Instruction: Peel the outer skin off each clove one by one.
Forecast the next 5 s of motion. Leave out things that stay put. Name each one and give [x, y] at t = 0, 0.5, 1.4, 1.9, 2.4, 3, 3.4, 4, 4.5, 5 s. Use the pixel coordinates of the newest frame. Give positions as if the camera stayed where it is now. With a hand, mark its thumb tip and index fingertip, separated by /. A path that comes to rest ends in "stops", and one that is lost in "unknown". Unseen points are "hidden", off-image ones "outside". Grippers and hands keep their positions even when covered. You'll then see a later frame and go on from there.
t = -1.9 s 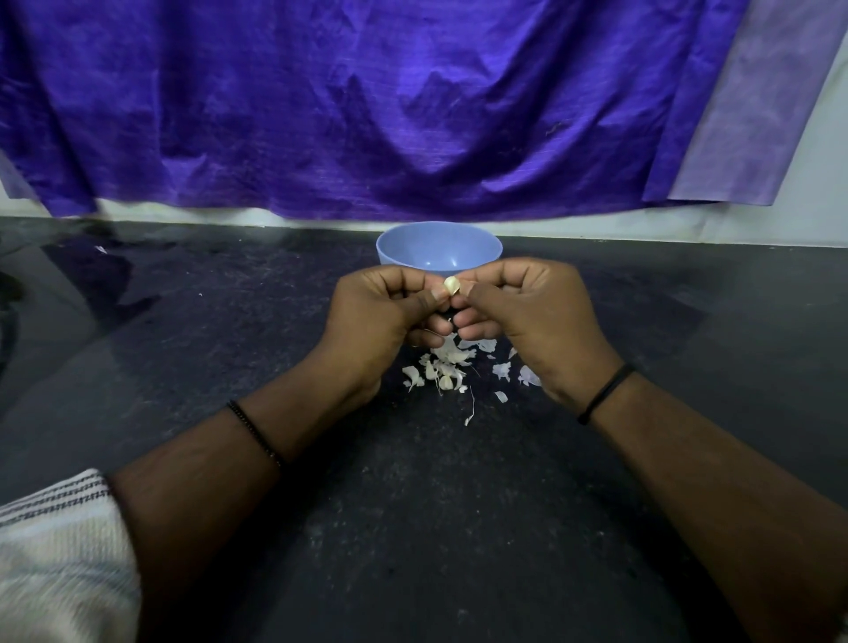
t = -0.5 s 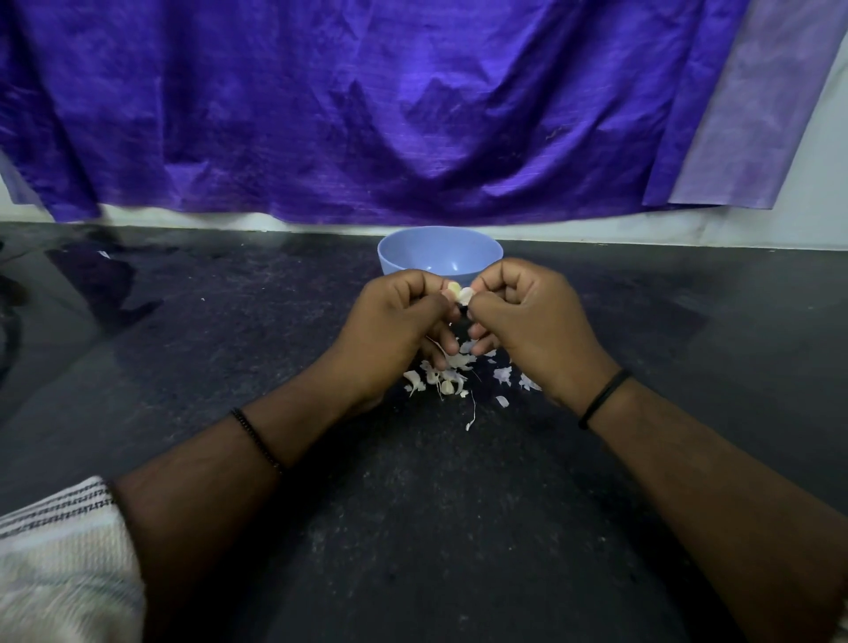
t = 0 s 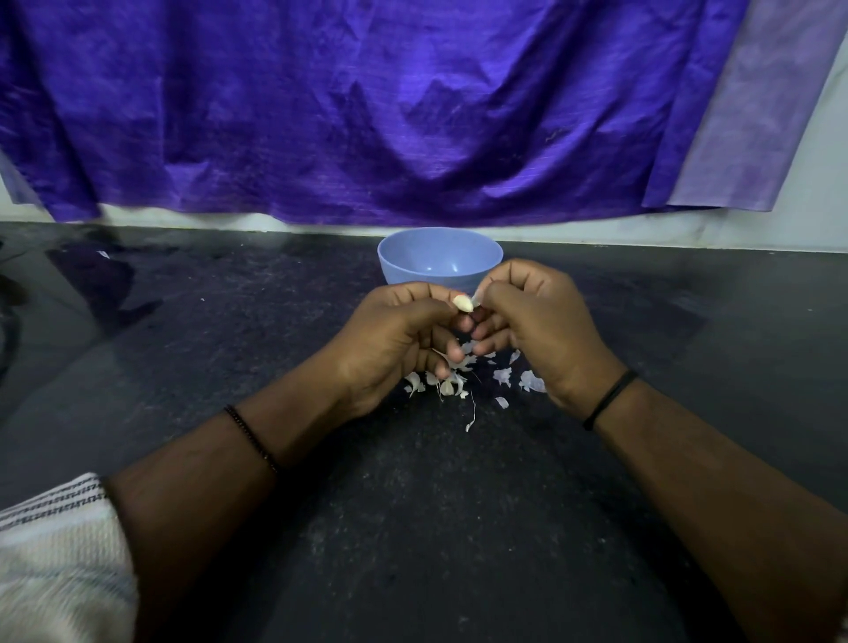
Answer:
small pale garlic clove: [462, 304] [453, 294] [451, 295] [454, 303] [454, 299] [454, 300] [459, 315] [452, 297] [463, 286] [457, 287]
left hand: [456, 312]/[470, 309] [456, 300]/[456, 305] [448, 301]/[452, 307] [452, 309]/[457, 306] [454, 307]/[454, 305] [456, 308]/[457, 304] [457, 324]/[460, 322] [450, 305]/[445, 303] [456, 301]/[450, 286] [453, 295]/[446, 291]
right hand: [475, 300]/[471, 304] [462, 297]/[471, 300] [461, 299]/[464, 295] [458, 307]/[465, 310] [470, 289]/[470, 298] [462, 301]/[466, 306] [467, 306]/[475, 312] [461, 301]/[459, 297] [470, 287]/[466, 281] [468, 290]/[468, 285]

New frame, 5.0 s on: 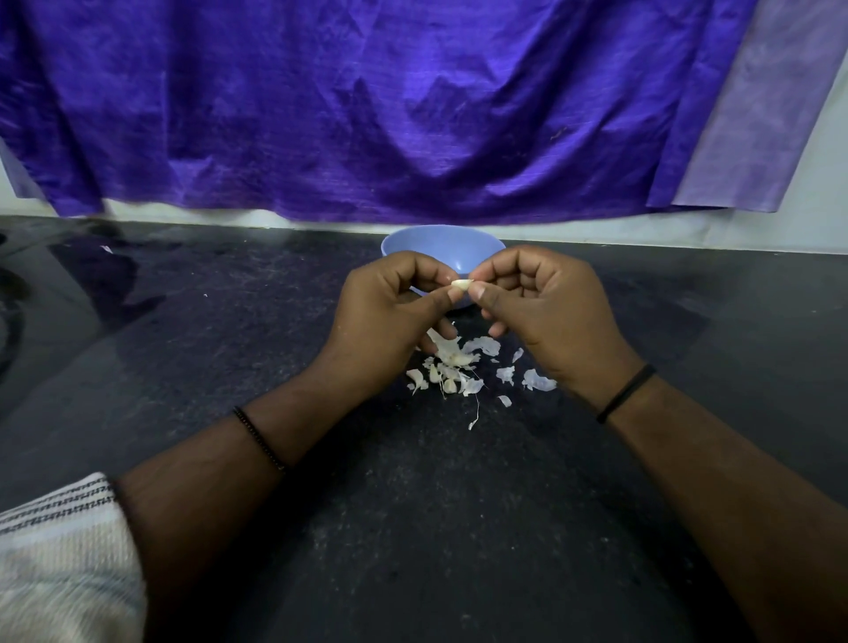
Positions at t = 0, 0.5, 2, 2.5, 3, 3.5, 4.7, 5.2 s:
left hand: [457, 293]/[451, 289] [455, 302]/[451, 297] [455, 294]/[446, 294] [454, 300]/[457, 299] [451, 298]/[450, 303] [447, 303]/[444, 308] [433, 294]/[438, 301] [449, 295]/[451, 300]
right hand: [472, 288]/[473, 283] [468, 298]/[475, 297] [478, 297]/[484, 292] [465, 296]/[469, 285] [466, 296]/[467, 286] [456, 304]/[453, 289] [470, 299]/[456, 288] [467, 295]/[456, 282]

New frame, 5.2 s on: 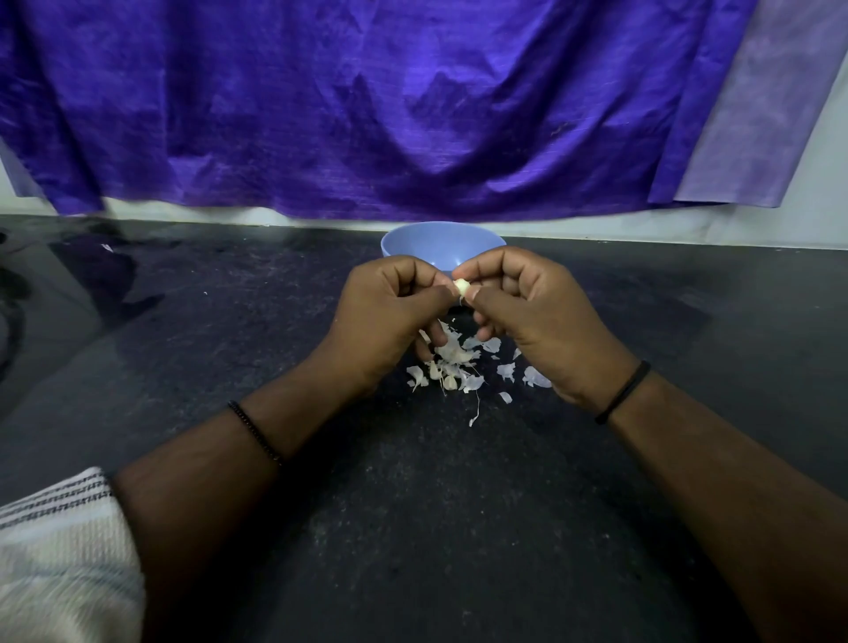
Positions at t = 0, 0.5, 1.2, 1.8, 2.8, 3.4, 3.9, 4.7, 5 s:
small pale garlic clove: [461, 286] [461, 287] [476, 278] [448, 281] [467, 282] [466, 284] stops
left hand: [449, 291]/[451, 296] [435, 288]/[436, 299] [471, 286]/[461, 269] [447, 282]/[449, 277] [450, 287]/[458, 279] [451, 291]/[452, 280] [456, 294]/[456, 291] [415, 272]/[418, 297] [460, 296]/[463, 294]
right hand: [467, 291]/[456, 278] [466, 292]/[455, 282] [478, 277]/[466, 277] [484, 285]/[498, 317] [467, 294]/[471, 279] [470, 288]/[479, 265] stops

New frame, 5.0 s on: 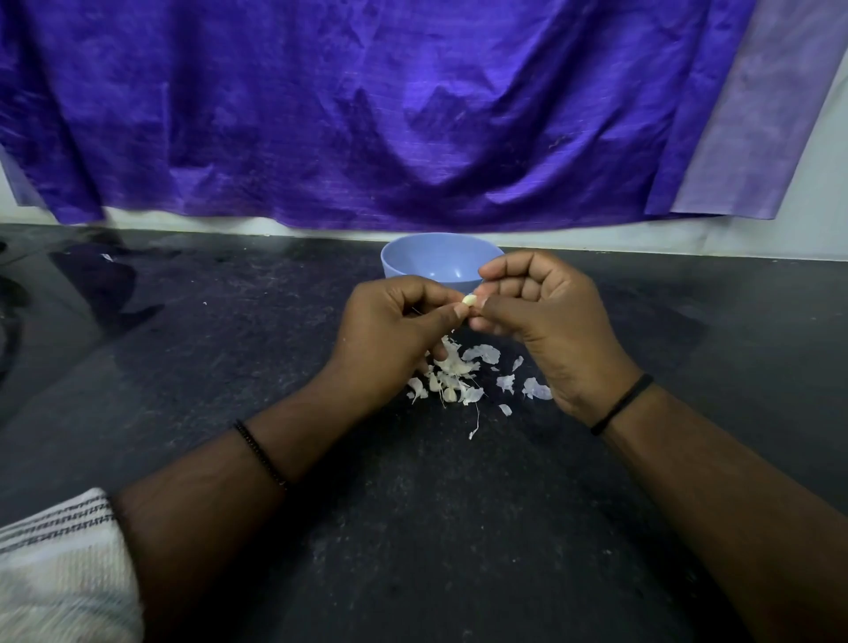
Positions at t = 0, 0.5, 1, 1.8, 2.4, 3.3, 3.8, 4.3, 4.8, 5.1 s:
small pale garlic clove: [469, 301] [488, 294] [451, 263] hidden hidden hidden hidden hidden hidden hidden
garlic clove with papery skin: hidden [455, 361] [455, 361] [455, 361] [465, 358] [472, 319] [463, 318] [464, 303] [464, 300] [479, 301]
left hand: [460, 308]/[462, 306] [433, 326]/[425, 331] [452, 324]/[436, 329] [439, 299]/[414, 326] [446, 324]/[443, 326] [460, 325]/[456, 328] [453, 323]/[452, 332] [449, 310]/[450, 316] [448, 307]/[451, 309] [436, 304]/[442, 309]
right hand: [472, 303]/[482, 275] [487, 299]/[500, 268] [460, 244]/[459, 230] [467, 335]/[483, 332] [457, 367]/[460, 356] [468, 322]/[461, 312] [465, 317]/[462, 302] [469, 301]/[461, 286] [468, 306]/[453, 294] [477, 310]/[460, 295]

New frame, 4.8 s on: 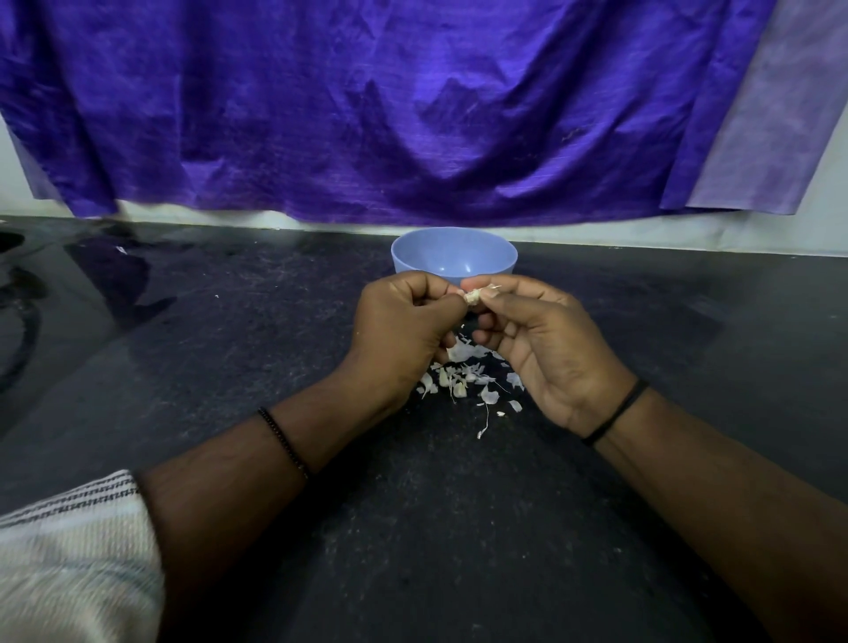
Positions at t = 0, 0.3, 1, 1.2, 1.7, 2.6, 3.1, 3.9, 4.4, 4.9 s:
garlic clove with papery skin: [476, 296] [491, 297] [479, 388] [479, 388] [480, 386] [485, 310] [485, 312] [475, 302] [477, 309] [483, 316]
left hand: [459, 303]/[463, 305] [447, 300]/[453, 305] [461, 316]/[449, 324] [469, 320]/[452, 337] [455, 326]/[444, 320] [477, 308]/[479, 311] [470, 303]/[471, 312] [456, 289]/[458, 304] [450, 286]/[442, 316] [469, 313]/[468, 318]
right hand: [480, 302]/[464, 289] [488, 306]/[471, 291] [478, 319]/[480, 323] [482, 334]/[495, 341] [478, 381]/[472, 371] [488, 304]/[490, 299] [488, 304]/[488, 303] [483, 296]/[472, 290] [480, 302]/[471, 297] [483, 306]/[478, 313]

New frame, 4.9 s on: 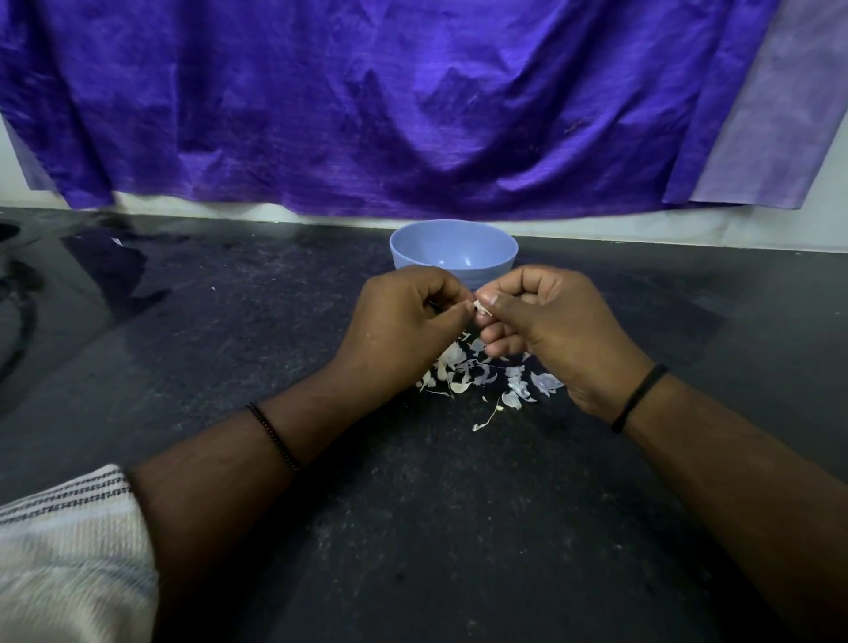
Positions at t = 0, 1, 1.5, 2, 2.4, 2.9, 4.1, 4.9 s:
garlic clove with papery skin: [482, 309] [477, 304] [484, 289] [487, 297] [486, 309] [483, 309] [475, 303] [478, 289]
left hand: [468, 306]/[467, 310] [458, 298]/[460, 311] [458, 300]/[456, 314] [462, 315]/[448, 314] [456, 318]/[446, 317] [457, 311]/[450, 314] [467, 308]/[467, 303] [466, 298]/[469, 294]
right hand: [483, 299]/[477, 306] [477, 308]/[471, 302] [484, 290]/[473, 284] [492, 295]/[478, 298] [486, 320]/[484, 304] [480, 319]/[482, 301] [485, 299]/[483, 303] [485, 294]/[480, 296]

